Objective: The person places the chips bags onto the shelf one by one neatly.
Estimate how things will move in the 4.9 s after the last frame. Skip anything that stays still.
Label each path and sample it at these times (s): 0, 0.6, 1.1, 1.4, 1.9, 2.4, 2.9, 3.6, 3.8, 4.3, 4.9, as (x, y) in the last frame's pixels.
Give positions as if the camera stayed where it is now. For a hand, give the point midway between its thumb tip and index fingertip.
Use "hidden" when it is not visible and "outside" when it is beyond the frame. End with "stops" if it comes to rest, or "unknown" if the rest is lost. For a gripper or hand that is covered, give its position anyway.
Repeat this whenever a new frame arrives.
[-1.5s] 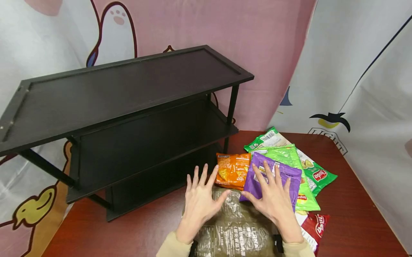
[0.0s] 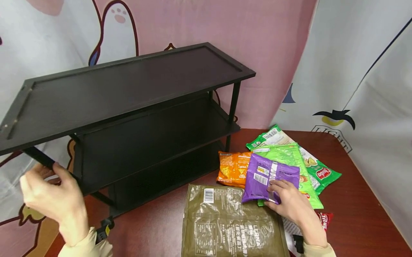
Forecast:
purple Krax chips bag: (271, 181) (270, 164) (271, 160) (272, 164) (282, 169) (280, 174) (281, 174) (283, 176) (283, 175) (282, 166) (291, 124)
right hand: (271, 197) (282, 178) (291, 170) (295, 169) (316, 166) (269, 181) (276, 185) (281, 183) (271, 185) (287, 174) (319, 134)

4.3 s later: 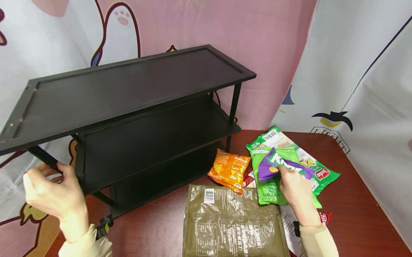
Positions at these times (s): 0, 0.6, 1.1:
purple Krax chips bag: (282, 166) (291, 124) (226, 79)
right hand: (287, 174) (319, 134) (259, 83)

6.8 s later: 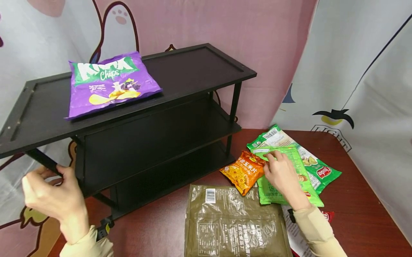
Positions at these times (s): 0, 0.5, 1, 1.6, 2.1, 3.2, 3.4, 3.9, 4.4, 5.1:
small orange corn chips bag: (245, 171) (244, 166) (249, 160) (250, 160) (269, 143) (217, 61) (204, 62) (187, 65) (180, 60) (183, 61)
right hand: (271, 161) (239, 177) (244, 170) (252, 166) (277, 149) (229, 69) (220, 68) (205, 72) (191, 72) (263, 88)

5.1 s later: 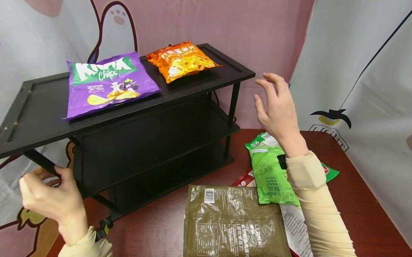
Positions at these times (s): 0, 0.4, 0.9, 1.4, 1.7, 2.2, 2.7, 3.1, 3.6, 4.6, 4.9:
light green Lay's chips bag: (274, 176) (274, 176) (281, 175) (282, 172) (285, 160) (284, 133) (276, 166) (272, 177) (272, 176) (268, 168) (268, 168)
right hand: (262, 89) (290, 133) (301, 169) (302, 164) (306, 152) (309, 136) (300, 162) (293, 184) (309, 168) (302, 155) (301, 171)

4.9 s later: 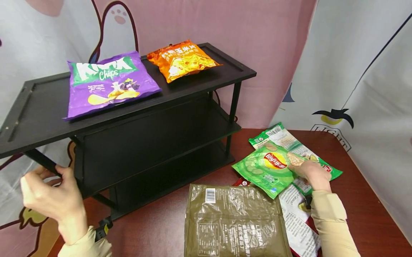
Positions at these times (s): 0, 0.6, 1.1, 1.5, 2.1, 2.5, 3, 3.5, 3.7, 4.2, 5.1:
light green Lay's chips bag: (270, 168) (271, 162) (278, 157) (278, 153) (262, 155) (221, 151) (192, 152) (188, 152) (187, 152) (171, 150) (149, 148)
right hand: (303, 171) (302, 154) (303, 141) (309, 134) (293, 128) (246, 124) (214, 121) (206, 137) (197, 169) (185, 167) (167, 171)

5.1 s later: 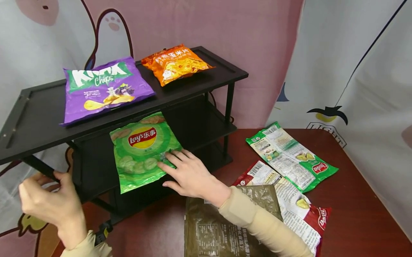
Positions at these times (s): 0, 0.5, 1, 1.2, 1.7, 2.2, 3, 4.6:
light green Lay's chips bag: (145, 151) (129, 151) (121, 151) stops
olive brown Lerna chips bag: (230, 230) (230, 230) (230, 230) (230, 230) (230, 230) (234, 224) (232, 216) (253, 179)
right hand: (164, 173) (146, 176) (138, 177) (149, 173) (204, 166) (240, 191) (245, 189) (282, 156)

